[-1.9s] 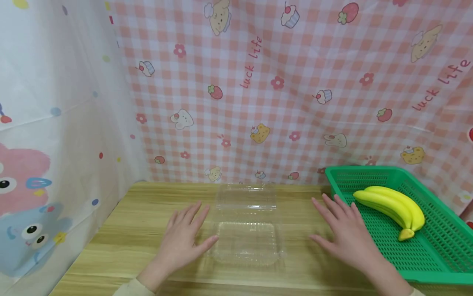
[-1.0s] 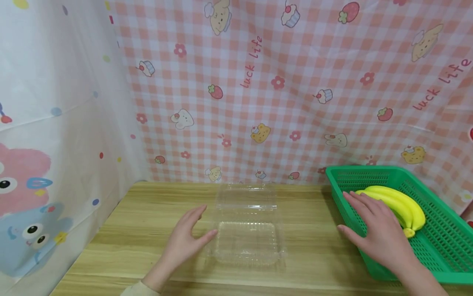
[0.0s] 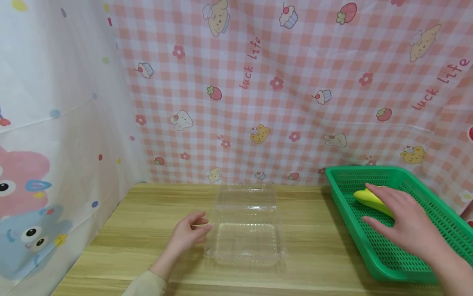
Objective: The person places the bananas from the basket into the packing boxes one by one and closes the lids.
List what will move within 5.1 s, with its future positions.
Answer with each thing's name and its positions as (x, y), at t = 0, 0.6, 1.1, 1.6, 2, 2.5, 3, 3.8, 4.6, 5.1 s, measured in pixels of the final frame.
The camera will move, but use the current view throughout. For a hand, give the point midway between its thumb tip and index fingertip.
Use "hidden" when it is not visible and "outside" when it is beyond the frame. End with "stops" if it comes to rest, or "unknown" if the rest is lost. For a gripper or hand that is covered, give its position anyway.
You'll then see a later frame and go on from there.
bunch of yellow bananas: (372, 198) (372, 198) (372, 198) (372, 198) (372, 198) (372, 198) (372, 198) (372, 198) (384, 199) (385, 200)
right hand: (356, 200) (364, 192) (369, 187) (368, 179) (368, 176) (366, 181) (365, 186) (366, 193) (366, 199) (368, 198)

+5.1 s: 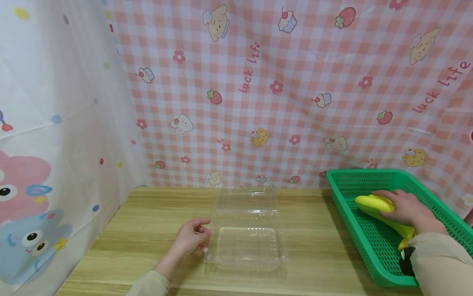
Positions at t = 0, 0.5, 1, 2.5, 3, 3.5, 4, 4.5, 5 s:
bunch of yellow bananas: (382, 206) (386, 205) (389, 202) (361, 186) (332, 187) (301, 194) (277, 207) (258, 214) (247, 221)
right hand: (369, 201) (373, 198) (375, 192) (345, 178) (318, 179) (289, 191) (267, 203) (250, 211) (239, 219)

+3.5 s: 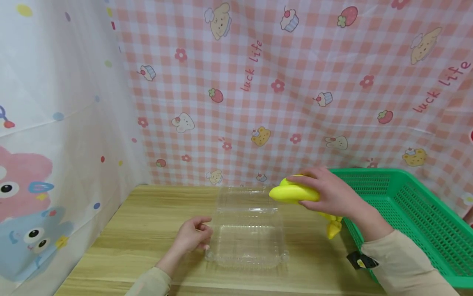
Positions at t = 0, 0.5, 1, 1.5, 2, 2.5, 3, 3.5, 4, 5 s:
bunch of yellow bananas: (304, 192) (280, 205) (260, 212) (249, 219) (244, 226) (243, 233) (243, 235) (249, 230) stops
right hand: (290, 190) (268, 201) (251, 210) (240, 217) (237, 224) (235, 230) (234, 232) (236, 231) (244, 225) (268, 208)

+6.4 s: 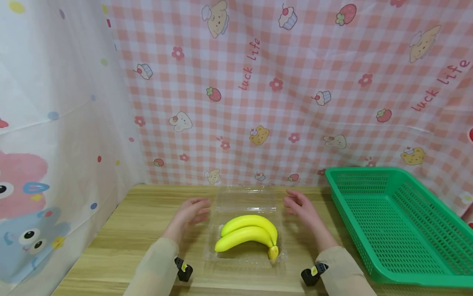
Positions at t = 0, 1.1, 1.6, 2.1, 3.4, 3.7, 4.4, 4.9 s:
left hand: (209, 198) (214, 193) (214, 189) (213, 184) (211, 190) (211, 193) (209, 202) (208, 210)
right hand: (283, 193) (277, 193) (275, 189) (275, 183) (277, 189) (277, 193) (279, 202) (280, 210)

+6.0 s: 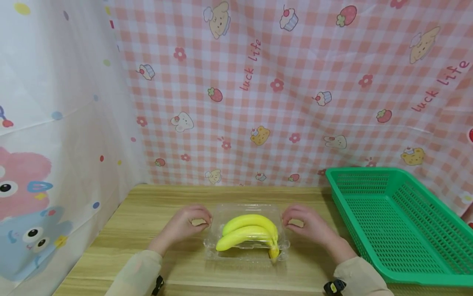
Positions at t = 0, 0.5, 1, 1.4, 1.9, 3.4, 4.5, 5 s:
left hand: (209, 222) (208, 224) (208, 226) (209, 227) (208, 229) (209, 235) (210, 242) (210, 243)
right hand: (282, 222) (282, 225) (282, 226) (283, 227) (282, 227) (282, 236) (279, 243) (280, 245)

